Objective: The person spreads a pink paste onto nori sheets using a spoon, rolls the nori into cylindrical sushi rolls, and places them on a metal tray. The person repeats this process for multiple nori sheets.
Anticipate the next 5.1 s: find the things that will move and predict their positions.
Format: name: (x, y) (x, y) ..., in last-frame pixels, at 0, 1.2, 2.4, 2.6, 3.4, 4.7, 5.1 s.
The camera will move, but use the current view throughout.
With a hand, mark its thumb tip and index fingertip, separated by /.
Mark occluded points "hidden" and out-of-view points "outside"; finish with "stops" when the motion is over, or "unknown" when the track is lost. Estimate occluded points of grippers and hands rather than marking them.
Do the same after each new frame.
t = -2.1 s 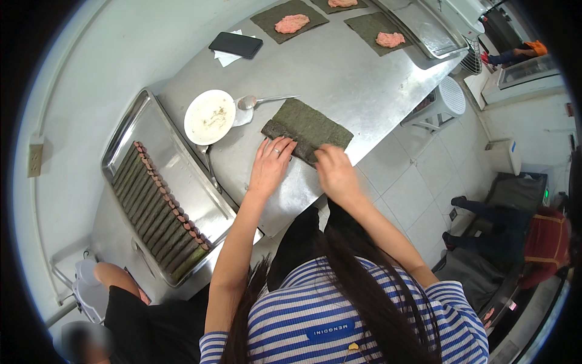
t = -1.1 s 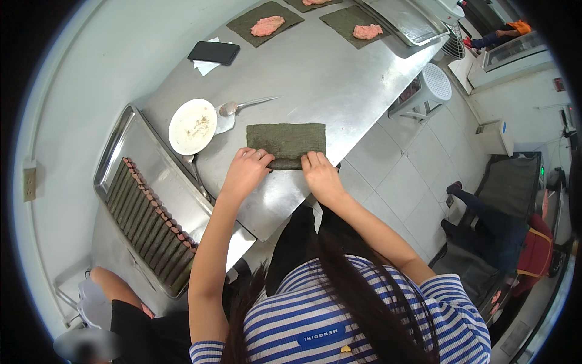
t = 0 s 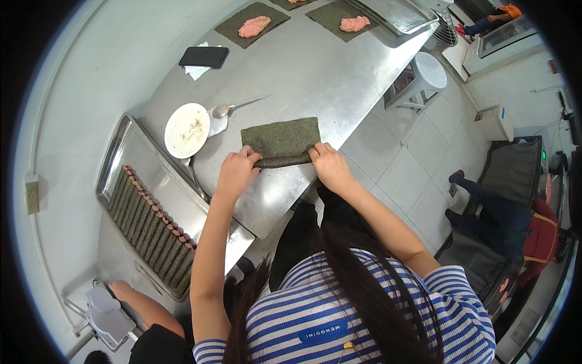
left hand: (255, 171)/(258, 159) (261, 168)/(262, 157) (260, 169)/(258, 149) (263, 165)/(263, 146) (263, 163)/(265, 147) (261, 156)/(262, 143) (266, 156)/(266, 139)
right hand: (317, 161)/(315, 155) (311, 156)/(307, 148) (297, 156)/(289, 147) (285, 159)/(279, 149) (306, 145)/(298, 136) (292, 146)/(285, 137) (281, 147)/(278, 139)

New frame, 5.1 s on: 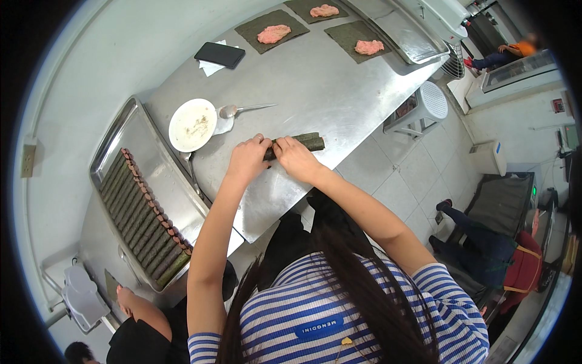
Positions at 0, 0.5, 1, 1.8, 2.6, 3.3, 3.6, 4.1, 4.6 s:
nori sheet roll with pink filling: (286, 147) (286, 150) (293, 151) (248, 160) stops
left hand: (265, 163)/(267, 147) (263, 155)/(267, 151) (264, 154)/(269, 152) (255, 179)/(247, 159) (258, 180)/(243, 164) unknown
right hand: (281, 156)/(279, 148) (306, 156)/(303, 146) (317, 160)/(317, 150) (259, 170)/(252, 157) (237, 143)/(217, 144) (215, 134)/(207, 125) (252, 155)/(235, 153) (216, 136)/(209, 125) (283, 161)/(267, 157)

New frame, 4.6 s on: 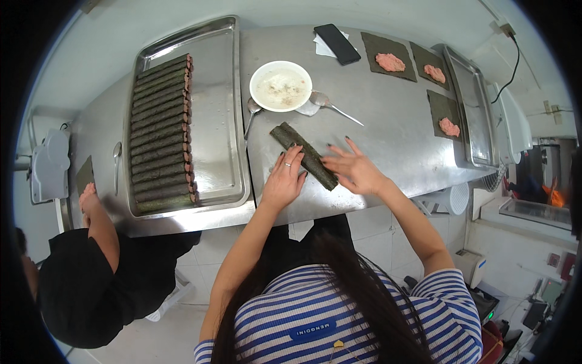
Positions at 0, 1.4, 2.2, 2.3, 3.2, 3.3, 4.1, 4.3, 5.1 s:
nori sheet roll with pink filling: (305, 156) (306, 155) (302, 159) (303, 162) (308, 165) stops
metal spoon: (334, 107) (334, 107) (334, 107) (334, 107) (334, 107) (334, 107) (334, 107) (334, 107) (366, 117)
right hand: (337, 174)/(325, 161) (345, 186)/(327, 168) (310, 172)/(308, 159) (314, 176)/(309, 163) (311, 174)/(312, 161) (310, 174)/(312, 161) (336, 181)/(336, 173) (337, 182)/(337, 173) (352, 121)/(349, 114)

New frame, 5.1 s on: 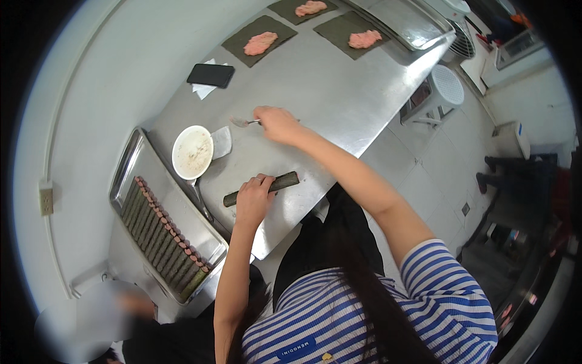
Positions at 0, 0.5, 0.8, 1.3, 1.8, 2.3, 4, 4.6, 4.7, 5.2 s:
nori sheet roll with pink filling: (262, 188) (261, 189) (260, 189) (259, 189) (266, 185) (272, 179) (262, 188) (264, 191) (265, 192) (284, 215)
metal spoon: (255, 121) (308, 174) (305, 175) (301, 176) (217, 191) (220, 191) (222, 145) stops
left hand: (273, 193)/(272, 181) (286, 189)/(283, 174) (285, 187)/(283, 174) (287, 186)/(285, 174) (283, 191)/(274, 176) (283, 185)/(273, 173) (245, 202)/(242, 188) (248, 205)/(246, 196) (251, 207)/(248, 198) (264, 258)/(260, 263)
right hand: (266, 123)/(260, 120) (323, 180)/(322, 177) (313, 186)/(312, 183) (309, 182)/(312, 175) (225, 178)/(225, 178) (217, 181)/(220, 177) (264, 190)/(260, 184) (290, 184)/(283, 179) (281, 191)/(271, 186) (292, 214)/(281, 214)

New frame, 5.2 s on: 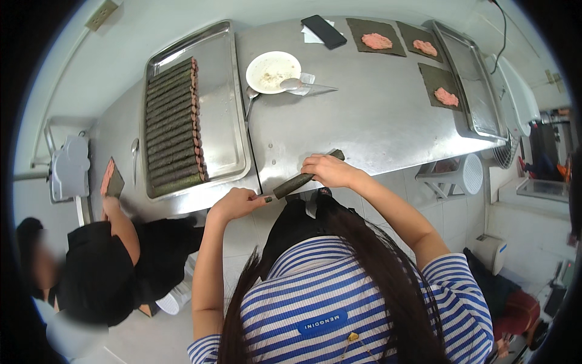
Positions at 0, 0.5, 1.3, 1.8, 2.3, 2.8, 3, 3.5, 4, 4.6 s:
nori sheet roll with pink filling: (307, 176) (313, 185) (263, 146) (170, 65) (173, 67) (176, 68) (177, 68) (177, 67) (169, 65) (169, 65)
left hand: (268, 199)/(256, 203) (301, 208)/(298, 198) (248, 161)/(250, 150) (166, 74)/(176, 65) (164, 78)/(172, 69) (160, 79)/(168, 73) (159, 79)/(168, 73) (161, 75)/(167, 74) (166, 72)/(172, 62) (178, 168)/(174, 151)
right hand: (314, 179)/(305, 174) (320, 187)/(309, 185) (287, 144)/(274, 137) (193, 61)/(186, 57) (185, 67)/(181, 63) (196, 62)/(194, 60) (197, 60)/(194, 59) (200, 60)/(195, 59) (195, 48)/(193, 45) (310, 121)/(298, 115)

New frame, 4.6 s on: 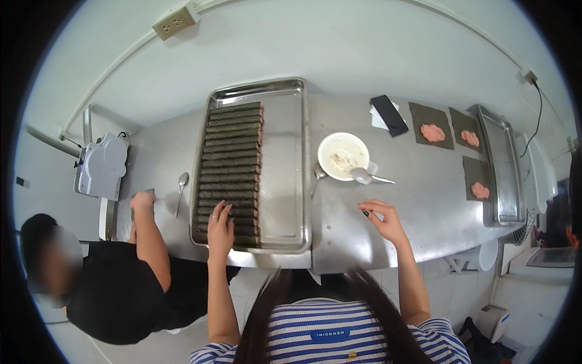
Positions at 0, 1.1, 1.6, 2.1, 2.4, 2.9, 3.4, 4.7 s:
left hand: (230, 221)/(230, 204) (238, 224)/(238, 216) (237, 205)/(238, 196) (238, 186)/(239, 177) (236, 175)/(238, 165) (235, 156)/(236, 147) (236, 143)/(238, 133) (252, 106)/(250, 89)
right hand: (369, 212)/(360, 206) (382, 246)/(377, 241) (380, 247)/(374, 241) (380, 247)/(375, 241) (379, 246)/(376, 242) (380, 247)/(377, 243) (382, 247)/(379, 244) (361, 229)/(362, 229)

